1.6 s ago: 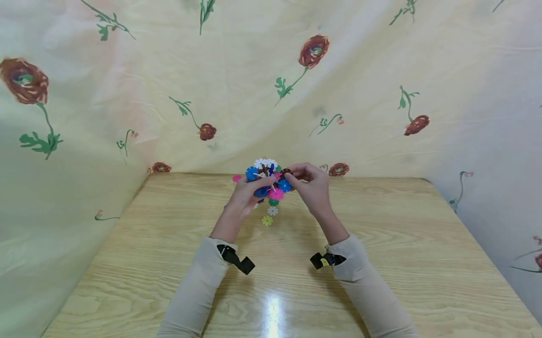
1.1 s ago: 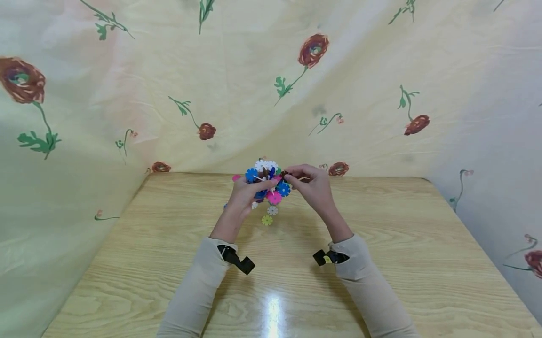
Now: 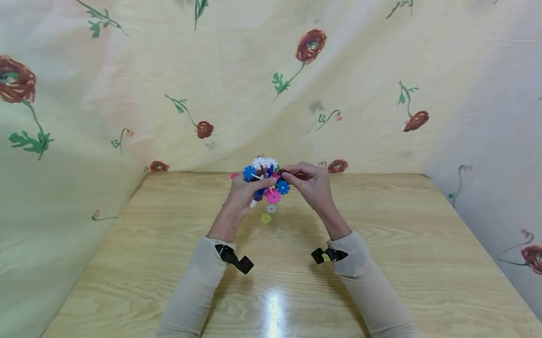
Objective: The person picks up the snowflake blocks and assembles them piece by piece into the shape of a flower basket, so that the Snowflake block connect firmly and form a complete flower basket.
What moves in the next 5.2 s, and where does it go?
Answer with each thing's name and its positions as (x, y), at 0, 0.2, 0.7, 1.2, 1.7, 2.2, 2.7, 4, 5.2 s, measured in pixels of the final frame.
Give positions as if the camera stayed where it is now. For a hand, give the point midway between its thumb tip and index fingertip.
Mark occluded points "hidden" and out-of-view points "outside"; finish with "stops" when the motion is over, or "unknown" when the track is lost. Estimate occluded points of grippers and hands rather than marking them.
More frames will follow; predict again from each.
multicolored snowflake block basket: (266, 180) (266, 181) (260, 178) (256, 177) (258, 177) (265, 182) (269, 184) (269, 189) (253, 178)
brown snowflake block: (280, 171) (282, 172) (277, 172) (273, 171) (275, 173) (282, 179) (286, 184) (287, 190) (266, 186)
light green snowflake block: hidden hidden (276, 192) (276, 192) (281, 193) (297, 198) (292, 171) (277, 176) (269, 175)
left hand: (281, 176) (280, 174) (269, 168) (265, 165) (267, 167) (275, 175) (281, 178) (281, 181) (263, 171)
right hand: (292, 172) (292, 171) (293, 173) (287, 188) (291, 195) (306, 195) (302, 169) (290, 175) (279, 209)

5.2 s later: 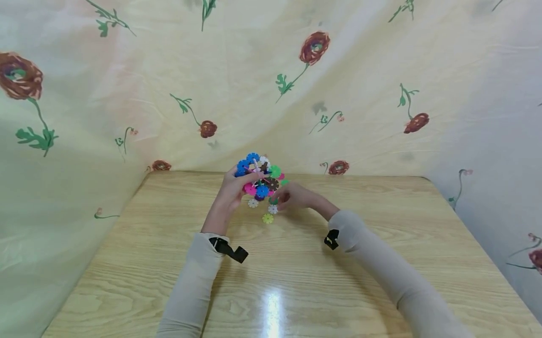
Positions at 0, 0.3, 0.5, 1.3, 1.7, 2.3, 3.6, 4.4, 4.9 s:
multicolored snowflake block basket: (258, 176) (259, 176) (259, 176) (268, 180) (272, 183) (273, 182) (266, 173) (264, 176) (266, 177)
brown snowflake block: (272, 183) (273, 184) (273, 185) (281, 192) (284, 195) (285, 193) (272, 188) (265, 193) (267, 195)
light green snowflake block: (275, 172) (276, 173) (276, 173) (285, 180) (289, 183) (291, 182) (283, 180) (275, 186) (278, 189)
white snowflake block: (274, 208) (273, 210) (276, 212) (295, 175) (289, 170) (283, 167) (283, 167) (280, 172) (282, 176)
left hand: (268, 168) (269, 169) (269, 170) (279, 176) (283, 176) (284, 174) (273, 167) stops
right hand: (283, 205) (281, 210) (284, 212) (304, 173) (298, 167) (295, 167) (297, 161) (287, 199) (285, 198)

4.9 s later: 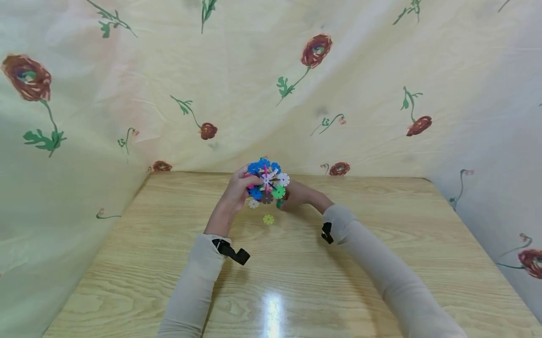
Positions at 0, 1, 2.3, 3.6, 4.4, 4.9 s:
brown snowflake block: (267, 198) (270, 201) (276, 202) (264, 193) (255, 192) (255, 193)
white snowflake block: (283, 179) (288, 185) (293, 186) (285, 182) (278, 185) (278, 186)
dark green snowflake block: (279, 204) (294, 171) (283, 171) (282, 170) (278, 173) (277, 174)
left hand: (272, 172) (276, 174) (283, 178) (274, 166) (268, 169) (269, 170)
right hand: (286, 200) (304, 168) (294, 171) (294, 165) (284, 209) (276, 222)

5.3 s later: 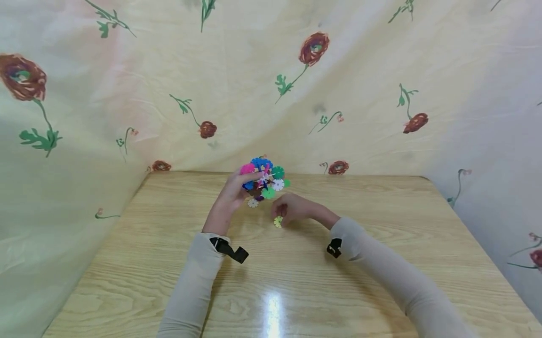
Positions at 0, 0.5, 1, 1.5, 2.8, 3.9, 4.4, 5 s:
multicolored snowflake block basket: (262, 178) (272, 184) (277, 187) (279, 188) (266, 175) (263, 173) (270, 177) (277, 184)
brown snowflake block: (255, 192) (263, 198) (267, 201) (270, 202) hidden hidden hidden hidden
light green snowflake block: (268, 192) (276, 200) (281, 203) (283, 205) (260, 188) (256, 187) (260, 191) (266, 196)
white snowflake block: (279, 185) (286, 192) (291, 197) (293, 198) (272, 188) (269, 188) (273, 192) (280, 199)
dark green snowflake block: (278, 173) (288, 180) (293, 184) (295, 186) (281, 179) (278, 181) (283, 185) (289, 194)
yellow snowflake block: (278, 222) (297, 179) (288, 172) (285, 173) (281, 167) (279, 167) (285, 173) (293, 181)
light green snowflake block: (287, 183) (287, 183) (287, 183) (287, 183) (287, 183) (284, 184) (294, 199) (303, 170)
left hand: (269, 169) (280, 177) (285, 179) (288, 180) (270, 168) (267, 164) (275, 168) (283, 175)
right hand: (286, 222) (306, 177) (299, 168) (296, 171) (298, 162) (293, 184) (303, 195) (312, 168)

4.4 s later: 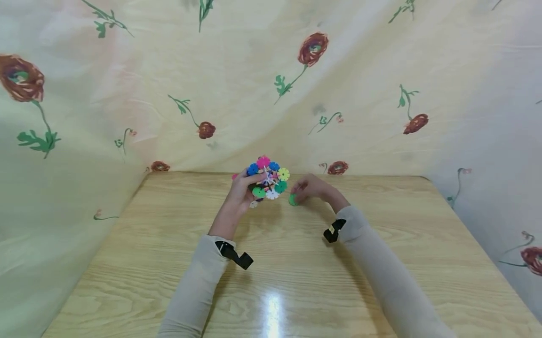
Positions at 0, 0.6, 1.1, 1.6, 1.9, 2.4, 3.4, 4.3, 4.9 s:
multicolored snowflake block basket: (268, 178) (276, 186) (277, 187) (277, 187) (277, 189) (278, 189) (286, 178) (324, 188) (333, 196)
light green snowflake block: (258, 192) (264, 198) (267, 200) (267, 200) (268, 202) (268, 202) (274, 192) hidden hidden
white snowflake block: (272, 193) (278, 201) (280, 203) (280, 203) (280, 205) (281, 205) (287, 194) hidden hidden
dark green snowflake block: (281, 187) (287, 195) (290, 197) (289, 197) (289, 200) (290, 200) (298, 187) (335, 196) (343, 203)
yellow snowflake block: (284, 175) (291, 183) (293, 186) (294, 187) (294, 189) (295, 189) (302, 175) (338, 186) (347, 195)
light green snowflake block: (293, 200) (302, 172) (289, 172) (286, 174) (286, 175) (286, 176) (294, 164) (332, 177) (342, 186)
left hand: (273, 169) (281, 176) (283, 177) (283, 178) (284, 180) (285, 180) (283, 167) (322, 180) (335, 191)
right hand: (302, 197) (311, 170) (299, 169) (297, 171) (296, 172) (296, 173) (303, 178) (342, 187) (350, 195)

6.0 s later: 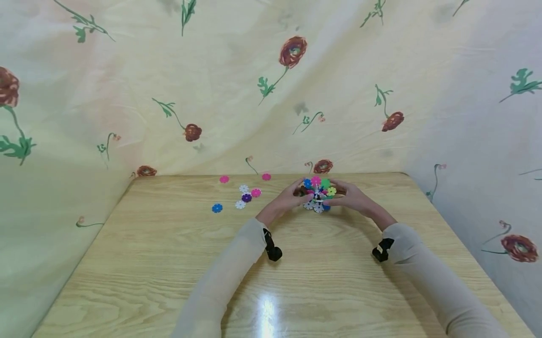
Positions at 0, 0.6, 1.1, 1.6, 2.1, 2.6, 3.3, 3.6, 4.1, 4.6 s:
blue snowflake block: (217, 207) (217, 207) (216, 206) (217, 205) (217, 205) (235, 192) (255, 179) (258, 180) (246, 174) (237, 169)
purple snowflake block: (246, 197) (246, 197) (246, 197) (245, 195) (246, 199) (251, 189) (263, 176) (263, 178) (253, 178) (242, 177)
left hand: (317, 186) (253, 181) (225, 201) (225, 204) (226, 206) (244, 191) (263, 177) (266, 179) (257, 171) (249, 170)
right hand: (336, 189) (292, 176) (256, 194) (254, 195) (257, 199) (260, 187) (274, 174) (274, 175) (268, 176) (266, 188)

